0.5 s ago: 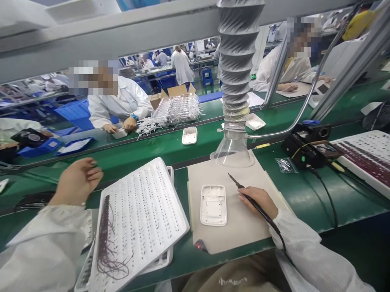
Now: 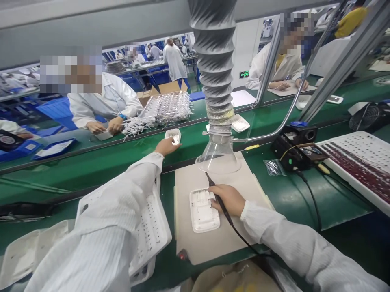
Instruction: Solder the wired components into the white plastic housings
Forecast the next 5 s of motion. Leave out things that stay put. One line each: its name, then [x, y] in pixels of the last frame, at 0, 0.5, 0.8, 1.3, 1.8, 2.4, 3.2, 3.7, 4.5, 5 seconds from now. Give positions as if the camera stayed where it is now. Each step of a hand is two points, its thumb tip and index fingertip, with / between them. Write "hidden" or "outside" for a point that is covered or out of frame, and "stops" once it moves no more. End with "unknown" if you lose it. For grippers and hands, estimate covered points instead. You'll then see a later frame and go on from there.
black soldering iron: [219, 200] [239, 187] [286, 199] [233, 103] [230, 125] [216, 128] [226, 125] [242, 136] [259, 173] [255, 186]
fume extractor hose with clear funnel: [219, 152] [219, 152] [219, 152] [218, 149] [220, 171] [206, 170] [212, 166] [211, 161] [211, 156] [215, 163]
white plastic housing: [204, 209] [222, 191] stops
white plastic housing: [173, 137] [169, 138] [178, 158] [184, 194] [184, 196] stops
left hand: [180, 146]/[174, 145] [179, 148]/[174, 147] [183, 167]/[179, 170] [195, 206]/[188, 205] [194, 194]/[191, 184] [206, 190]/[200, 170] [208, 185]/[206, 174] [202, 184]/[201, 175] [208, 179]/[205, 179] [206, 181]/[202, 184]
right hand: [212, 199]/[207, 191] [230, 183]/[227, 184] [281, 202]/[271, 199] [216, 103]/[230, 83] [207, 132]/[219, 98] [187, 133]/[211, 93] [207, 128]/[219, 104] [231, 146]/[236, 139] [244, 159]/[249, 149] [239, 182]/[246, 175]

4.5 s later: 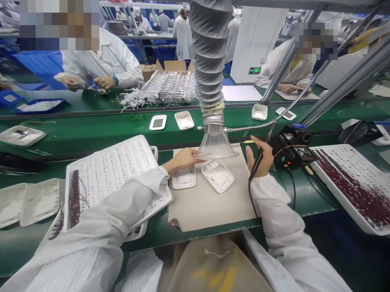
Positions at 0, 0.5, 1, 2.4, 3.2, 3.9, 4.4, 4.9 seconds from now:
black soldering iron: [257, 162] [251, 173] [248, 176] [232, 189] [233, 184] [236, 182] [237, 187] [236, 187]
fume extractor hose with clear funnel: [214, 141] [217, 148] [214, 155] [220, 154] stops
white plastic housing: [218, 174] [218, 174] [218, 174] [219, 180] [218, 178] [218, 177] [219, 182] [217, 182]
white plastic housing: [184, 120] [184, 120] [184, 120] hidden [117, 180] [119, 184] stops
left hand: [208, 161]/[204, 161] [205, 163]/[200, 166] [198, 162]/[196, 166] unknown
right hand: [246, 148]/[252, 140] [236, 169]/[244, 163] [233, 172]/[240, 168] [225, 189]/[223, 185] [223, 179]/[219, 174] [225, 175]/[221, 170] [225, 179]/[221, 176] [226, 178]/[222, 176]

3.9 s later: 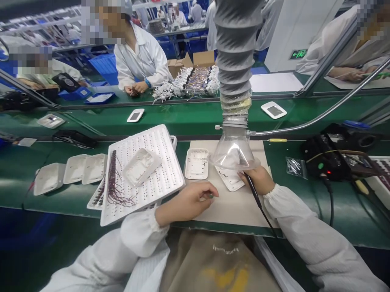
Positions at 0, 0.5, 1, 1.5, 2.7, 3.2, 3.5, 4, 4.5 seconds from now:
black soldering iron: [250, 183] [251, 189] [250, 189] [249, 189] [246, 183] [248, 181] [251, 183] [264, 183] [260, 185]
white plastic housing: hidden hidden hidden hidden [202, 105] [137, 145] [122, 141] [122, 153] [122, 153]
small component with red and black wires: [209, 195] [218, 198] [216, 190] [224, 183] [227, 179] [227, 179] [227, 179] [227, 179] [229, 186]
left hand: [212, 197]/[216, 196] [225, 177]/[229, 178] [224, 169]/[228, 167] [225, 168]/[227, 167] [211, 110]/[207, 105] [143, 152]/[122, 127] [129, 149]/[108, 135] [209, 194]/[209, 192] [231, 185]/[231, 169]
right hand: [239, 174]/[235, 167] [239, 178]/[235, 174] [240, 177]/[235, 174] [239, 178]/[235, 174] [241, 180]/[233, 173] [243, 181]/[236, 176] [238, 178]/[235, 173] [246, 179]/[244, 173] [243, 178]/[240, 176]

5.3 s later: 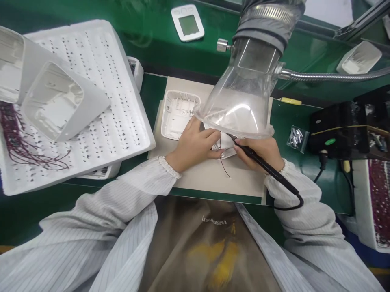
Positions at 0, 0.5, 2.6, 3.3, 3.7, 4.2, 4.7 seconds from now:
left hand: [223, 147]/[222, 136] [224, 148]/[221, 138] [226, 152]/[228, 115] [226, 151]/[228, 115] stops

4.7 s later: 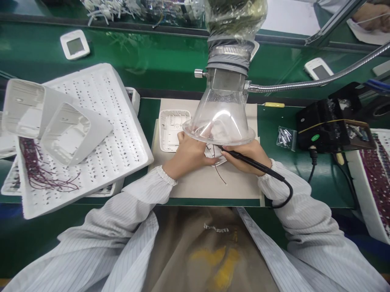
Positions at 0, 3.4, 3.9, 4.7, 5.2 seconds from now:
black soldering iron: [245, 159] hidden hidden [252, 153] [257, 159]
white plastic housing: [214, 149] [7, 23] stops
small component with red and black wires: hidden hidden hidden [34, 165] [14, 169]
left hand: [218, 159]/[214, 123] [24, 175]/[29, 161] [33, 175]/[37, 160] [34, 167]/[27, 150] [20, 162]/[12, 163]

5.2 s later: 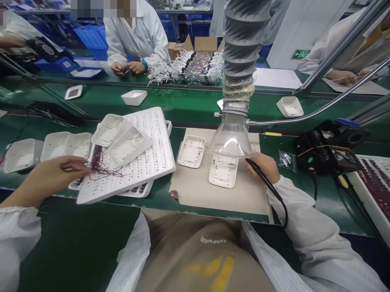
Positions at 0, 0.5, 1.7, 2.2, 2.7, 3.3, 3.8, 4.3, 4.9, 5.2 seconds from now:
black soldering iron: [260, 174] [259, 172] [272, 177] [269, 176] [261, 183] [258, 185] [256, 187] [252, 186] [248, 187] [262, 174]
small component with red and black wires: [90, 168] [185, 193] [224, 177] [226, 176] [230, 173] [230, 172] [230, 172] [229, 171] [229, 171] [232, 172]
left hand: [96, 163]/[89, 165] [174, 193]/[176, 189] [224, 171]/[234, 163] [224, 189]/[228, 164] [231, 187]/[231, 162] [232, 185]/[232, 162] [232, 184]/[234, 162] [232, 184]/[234, 161] [233, 184]/[233, 162] [232, 186]/[229, 157]
right hand: [246, 162]/[244, 159] [246, 163]/[243, 159] [256, 169]/[257, 173] [252, 171]/[254, 176] [243, 172]/[247, 179] [240, 172]/[245, 179] [239, 173]/[244, 181] [238, 175]/[244, 181] [238, 176]/[241, 183] [247, 168]/[249, 171]

